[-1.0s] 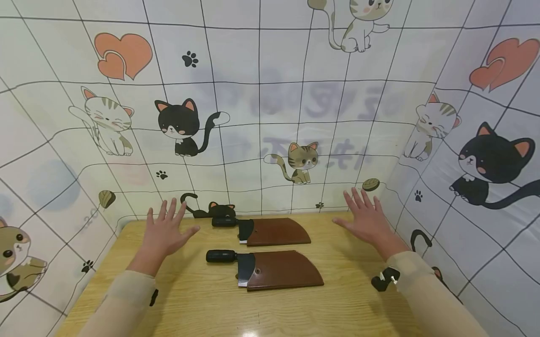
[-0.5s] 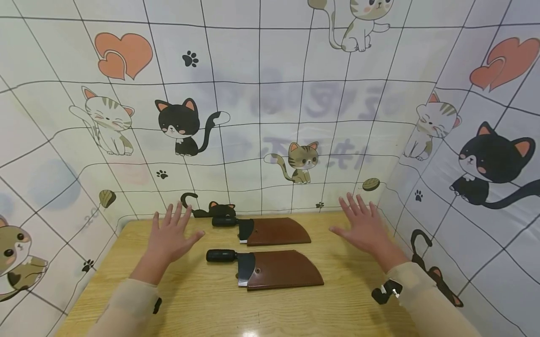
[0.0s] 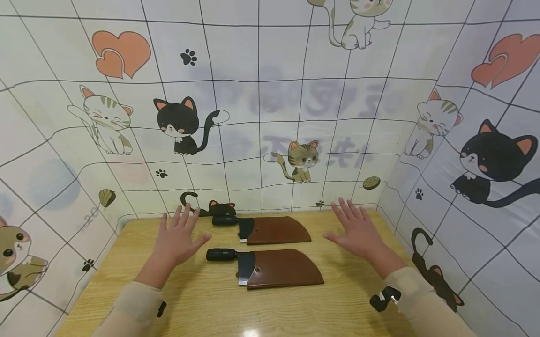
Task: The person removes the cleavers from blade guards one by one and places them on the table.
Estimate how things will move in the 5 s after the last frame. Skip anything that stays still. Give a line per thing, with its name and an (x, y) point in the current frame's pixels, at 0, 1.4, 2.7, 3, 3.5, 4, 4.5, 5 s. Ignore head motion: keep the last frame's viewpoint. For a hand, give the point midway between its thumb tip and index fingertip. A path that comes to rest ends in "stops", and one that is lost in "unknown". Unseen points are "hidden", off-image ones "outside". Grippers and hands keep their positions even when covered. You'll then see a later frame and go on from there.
left hand: (207, 222) (231, 245) (238, 253) (237, 255) (237, 256) (237, 255) (240, 253) (240, 250)
right hand: (332, 219) (305, 245) (283, 263) (282, 266) (280, 268) (280, 266) (284, 263) (287, 259)

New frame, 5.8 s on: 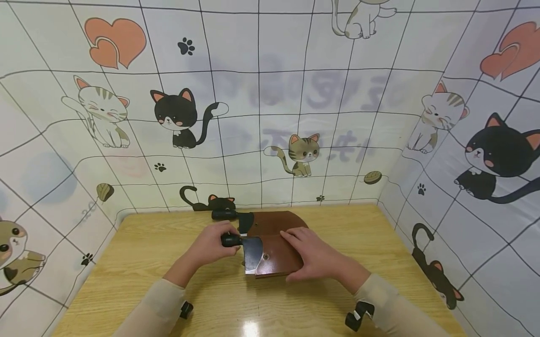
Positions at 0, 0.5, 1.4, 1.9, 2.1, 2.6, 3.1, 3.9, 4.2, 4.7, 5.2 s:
black-handled cleaver: (252, 250) (254, 250) (253, 248) (252, 248) (252, 248) (252, 247) (251, 247) (251, 247) (244, 246) stops
brown leather blade guard: (288, 256) (288, 256) (289, 254) (289, 254) (289, 254) (289, 254) (289, 253) (290, 251) (298, 249) stops
left hand: (241, 244) (244, 244) (244, 240) (243, 240) (243, 240) (242, 239) (241, 239) (238, 239) (230, 237) stops
right hand: (287, 255) (288, 256) (287, 253) (287, 252) (287, 252) (287, 252) (287, 251) (289, 250) (295, 249) stops

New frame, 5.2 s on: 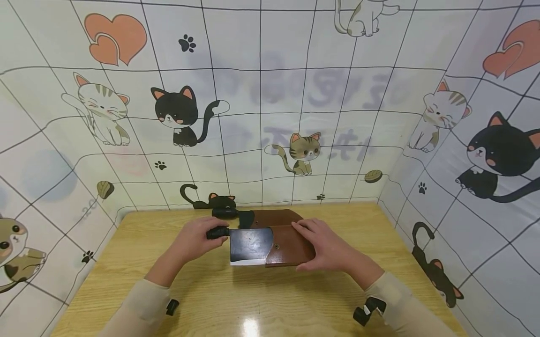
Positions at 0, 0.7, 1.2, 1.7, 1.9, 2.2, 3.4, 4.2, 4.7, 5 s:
black-handled cleaver: (243, 243) (242, 244) (240, 244) (237, 245) (237, 245) (236, 246) (232, 247) (226, 250) (222, 254) (222, 258)
brown leather blade guard: (300, 247) (301, 247) (303, 246) (306, 246) (306, 247) (306, 247) (311, 249) (315, 250) (320, 254) (322, 256)
left hand: (230, 233) (229, 233) (227, 234) (223, 234) (223, 235) (221, 236) (217, 238) (211, 240) (206, 245) (207, 249)
right hand: (297, 246) (299, 246) (300, 247) (303, 246) (303, 247) (304, 247) (308, 248) (313, 250) (319, 253) (321, 256)

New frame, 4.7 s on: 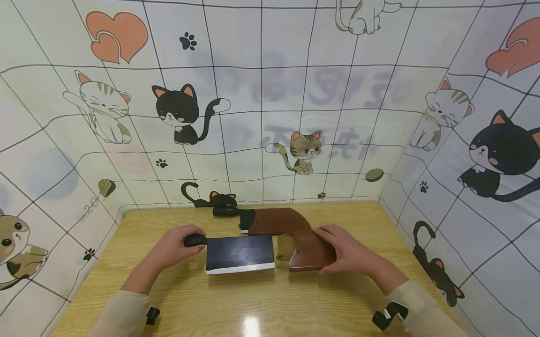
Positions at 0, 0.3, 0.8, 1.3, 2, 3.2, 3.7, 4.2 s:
black-handled cleaver: (223, 252) (223, 256) (223, 261) stops
brown leather blade guard: (321, 252) (322, 254) (322, 261) (321, 262) (316, 264) stops
left hand: (207, 243) (207, 247) (207, 252) (208, 255) (210, 256) (221, 230) (229, 215) (238, 212)
right hand: (319, 251) (321, 255) (320, 261) (317, 264) (318, 264) (306, 237) (295, 225) (284, 222)

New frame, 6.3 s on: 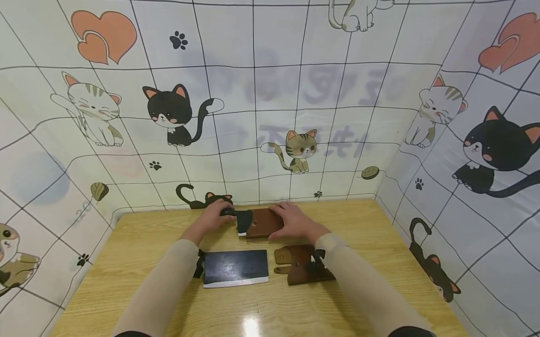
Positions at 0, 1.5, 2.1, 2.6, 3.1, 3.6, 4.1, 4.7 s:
brown leather blade guard: (273, 223) (276, 223) (278, 223) (282, 221) (282, 221) (282, 221) (282, 221) (287, 220)
right hand: (272, 222) (275, 223) (277, 222) (281, 221) stops

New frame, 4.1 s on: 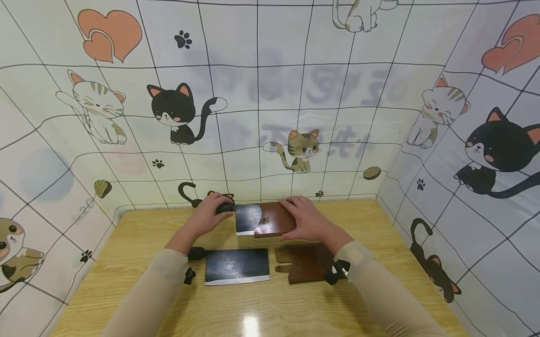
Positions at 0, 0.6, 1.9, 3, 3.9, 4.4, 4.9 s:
black-handled cleaver: (246, 217) (244, 217) (241, 218) (236, 219) (233, 219) (230, 219) (227, 219)
brown leather blade guard: (284, 220) (289, 219) (292, 220) (296, 220) (299, 220) (301, 220) (305, 220)
left hand: (236, 209) (232, 209) (229, 211) (224, 211) (219, 211) (218, 211) (214, 212)
right hand: (283, 220) (287, 219) (291, 220) (294, 221) (297, 221) (299, 221) (303, 220)

